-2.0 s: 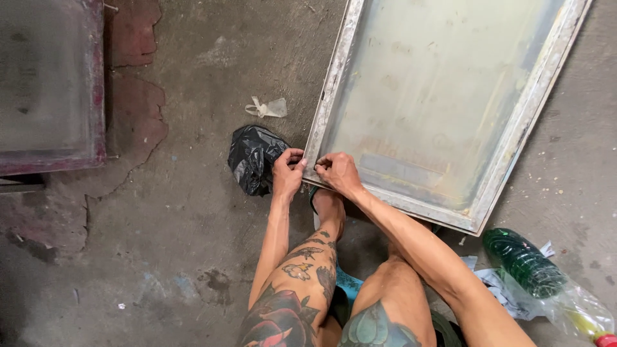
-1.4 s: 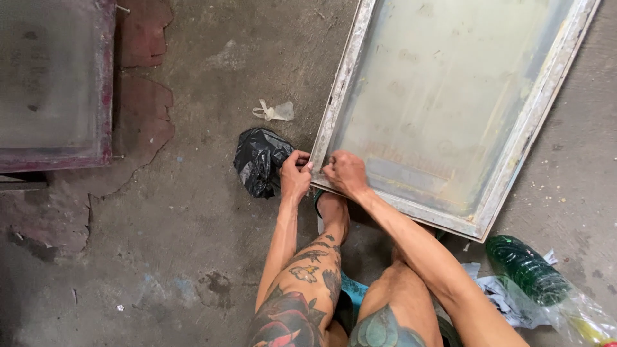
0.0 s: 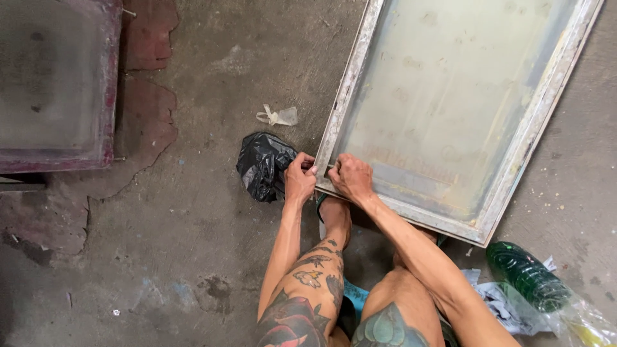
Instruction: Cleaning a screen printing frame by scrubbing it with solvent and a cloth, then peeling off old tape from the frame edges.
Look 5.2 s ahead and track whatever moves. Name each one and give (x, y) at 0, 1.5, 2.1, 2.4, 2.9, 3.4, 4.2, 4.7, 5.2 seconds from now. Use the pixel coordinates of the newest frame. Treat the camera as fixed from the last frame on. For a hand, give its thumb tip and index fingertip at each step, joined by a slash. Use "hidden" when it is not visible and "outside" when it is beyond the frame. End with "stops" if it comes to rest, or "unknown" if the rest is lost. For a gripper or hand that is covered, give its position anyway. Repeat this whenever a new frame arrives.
black plastic bag: (263, 166) (299, 41) outside (298, 35) (302, 32) (296, 39) (302, 39) (295, 42) (295, 42)
silver screen printing frame: (457, 94) (448, 88) (449, 88) (450, 87) (447, 86) (453, 77) (453, 77) (453, 77) (460, 81)
left hand: (317, 167)/(315, 160) (323, 79)/(319, 32) (338, 41)/outside (314, 63)/(310, 18) (314, 50)/(304, 9) (259, 19)/(259, 11) (278, 55)/(287, 44) (298, 115)/(295, 104) (324, 166)/(317, 158)
right hand: (335, 170)/(340, 171) (332, 169)/(336, 169) (333, 168)/(334, 164) (332, 167)/(337, 168) (332, 172)/(340, 168) (337, 21)/(334, 10) (311, 40)/(305, 35) (336, 120)/(337, 121) (336, 174)/(337, 170)

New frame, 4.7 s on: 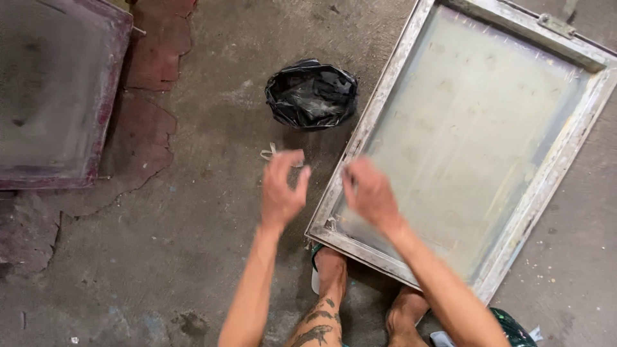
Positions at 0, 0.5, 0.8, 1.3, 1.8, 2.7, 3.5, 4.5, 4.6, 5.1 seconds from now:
silver screen printing frame: (463, 143) (466, 147) (470, 146) (470, 137) (468, 147) (470, 146) (462, 154) (472, 153) stops
strip of old clear tape: (333, 224) (329, 218) (334, 214) (352, 208) (345, 206) (354, 212) (422, 164) (355, 172) stops
left hand: (307, 170)/(304, 157) (323, 216)/(317, 205) (324, 214)/(317, 205) (325, 215)/(320, 205) (339, 208)/(322, 200) (342, 208)/(321, 197) (332, 208)/(318, 196) stops
right hand: (343, 176)/(345, 178) (333, 221)/(335, 217) (339, 222)/(345, 224) (362, 213)/(372, 217) (345, 220)/(360, 226) (359, 215)/(376, 233) (436, 171)/(443, 177) (341, 202)/(348, 191) (341, 203)/(348, 190) (340, 201)/(352, 184)

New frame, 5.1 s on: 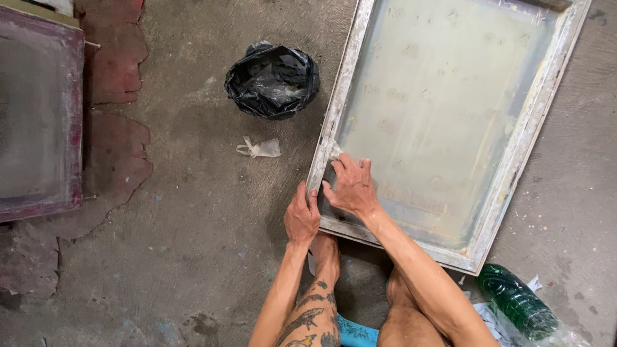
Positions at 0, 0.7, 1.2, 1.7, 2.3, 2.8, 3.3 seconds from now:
silver screen printing frame: (448, 118) (449, 117) (450, 114) (450, 111) (449, 108) (446, 116) (423, 109)
strip of old clear tape: (335, 152) (331, 152) (362, 96) (360, 98) (348, 107) (366, 102) (527, 58)
left hand: (314, 191)/(307, 182) (313, 192)/(306, 183) (317, 185)/(309, 168) (332, 144)/(332, 124) (327, 144)/(331, 125) (327, 146)/(330, 129) (319, 148)/(319, 132)
right hand: (323, 184)/(333, 165) (339, 168)/(340, 170) (378, 106)/(378, 98) (363, 124)/(358, 114) (341, 134)/(345, 127) (376, 106)/(379, 107) (495, 75)/(529, 56)

